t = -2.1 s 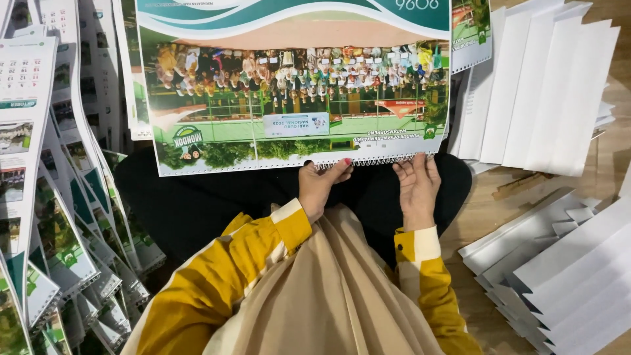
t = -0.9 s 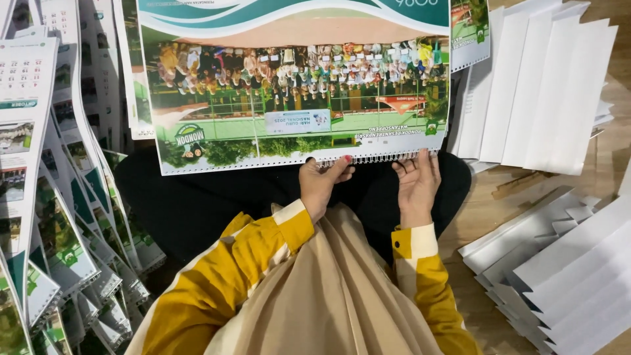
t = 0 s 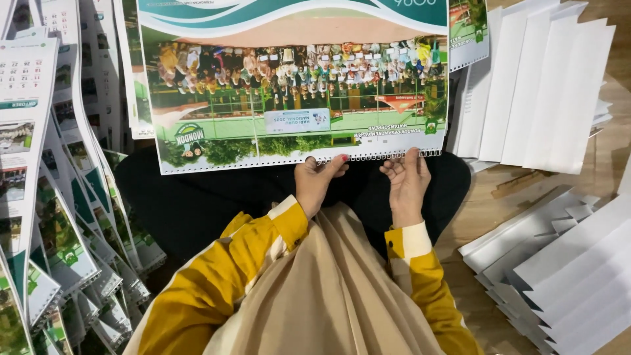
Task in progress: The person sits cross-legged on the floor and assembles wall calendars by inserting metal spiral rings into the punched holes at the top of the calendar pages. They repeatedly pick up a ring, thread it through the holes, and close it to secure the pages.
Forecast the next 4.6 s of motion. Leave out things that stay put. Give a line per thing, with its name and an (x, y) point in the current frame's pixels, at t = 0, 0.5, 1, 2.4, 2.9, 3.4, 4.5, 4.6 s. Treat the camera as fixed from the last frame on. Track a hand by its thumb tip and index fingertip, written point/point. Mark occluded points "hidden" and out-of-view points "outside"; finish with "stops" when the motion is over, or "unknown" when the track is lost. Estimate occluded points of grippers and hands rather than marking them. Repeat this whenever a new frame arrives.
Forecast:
2026 wall calendar with green group-photo cover: (296, 76) (296, 76) (295, 75) (305, 67) (305, 67) (309, 67) stops
white metal spiral binding strip: hidden hidden hidden (479, 142) (255, 188) (252, 171) (257, 168) (256, 168)
left hand: (349, 154)/(334, 167) (349, 156)/(334, 168) (341, 151)/(328, 167) (321, 206)/(334, 182) (241, 187)/(245, 176) (234, 167)/(239, 171) (214, 166)/(217, 177) (216, 164)/(219, 175)
right hand: (414, 151)/(406, 153) (430, 153)/(423, 151) (428, 149)/(423, 153) (495, 141)/(496, 145) (312, 179)/(311, 172) (307, 162)/(310, 167) stops

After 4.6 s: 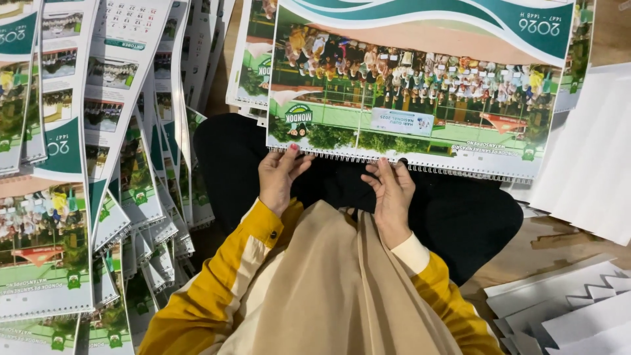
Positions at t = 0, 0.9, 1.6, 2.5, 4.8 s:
2026 wall calendar with green group-photo cover: (416, 75) (411, 76) (415, 76) (374, 62) (152, 60)
white metal spiral binding strip: (470, 175) (470, 175) (470, 175) (396, 190) hidden
white metal spiral binding strip: (330, 157) (330, 157) (331, 157) (257, 143) hidden
left hand: (294, 144)/(292, 156) (291, 148)/(289, 149) (284, 140)/(278, 149) (330, 152)/(325, 165) (268, 41)/outside
right hand: (383, 160)/(384, 165) (379, 160)/(381, 163) (383, 157)/(385, 170) (453, 183)/(454, 187) (550, 145)/(542, 137)

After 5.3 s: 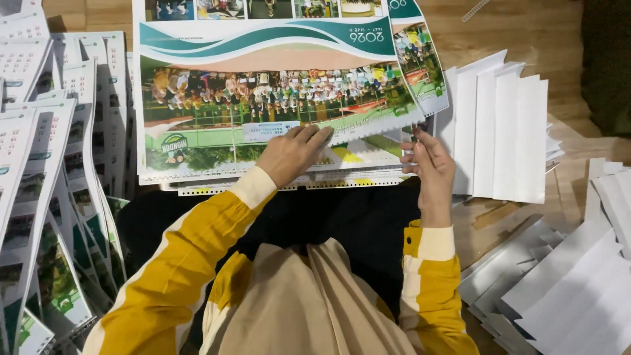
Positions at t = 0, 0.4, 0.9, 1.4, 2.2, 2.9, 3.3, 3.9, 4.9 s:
left hand: (317, 146)/(330, 125) (309, 138)/(327, 118) (308, 138)/(326, 119) (316, 150)/(327, 132) (312, 142)/(340, 126) (320, 163)/(328, 144) (304, 132)/(319, 118) (248, 106)/(240, 82) (325, 145)/(332, 141)
right hand: (418, 145)/(414, 137) (403, 161)/(406, 152) (403, 160)/(405, 152) (404, 155)/(407, 151) (406, 158)/(405, 151) (400, 150)/(403, 149) (407, 156)/(407, 146) (407, 149)/(410, 144) (424, 146)/(406, 144)

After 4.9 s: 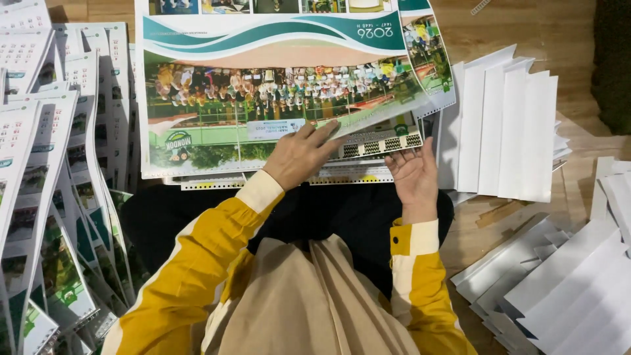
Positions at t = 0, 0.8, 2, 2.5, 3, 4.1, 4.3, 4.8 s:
set of punched 2026 calendar pages with green cover: (278, 86) (276, 84) (299, 142) (270, 88) (281, 89) (295, 135) (292, 129) (293, 113)
left hand: (331, 143)/(338, 138) (287, 103)/(298, 92) (204, 212)/(159, 184) (305, 132)/(344, 122) (318, 139)/(366, 139) (220, 172)/(195, 141) (139, 182)/(145, 185) (185, 145)/(180, 134)
right hand: (431, 144)/(413, 142) (429, 140)/(400, 131) (419, 190)/(422, 164) (434, 123)/(420, 125) (417, 142)/(416, 142) (409, 156)/(403, 137) (423, 125)/(418, 123) (411, 101)/(413, 88)

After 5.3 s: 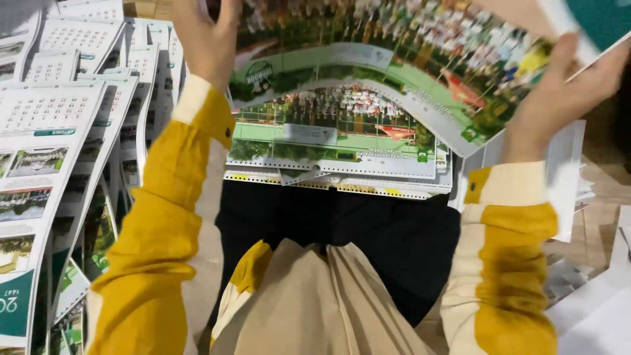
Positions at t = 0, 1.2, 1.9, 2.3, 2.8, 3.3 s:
set of punched 2026 calendar pages with green cover: (394, 49) (332, 116) (327, 121) stops
right hand: (561, 41)/(591, 36) (432, 175)/(443, 159) (422, 203)/(455, 167) (422, 203)/(456, 170) (419, 205)/(452, 174) (446, 197)/(449, 178)

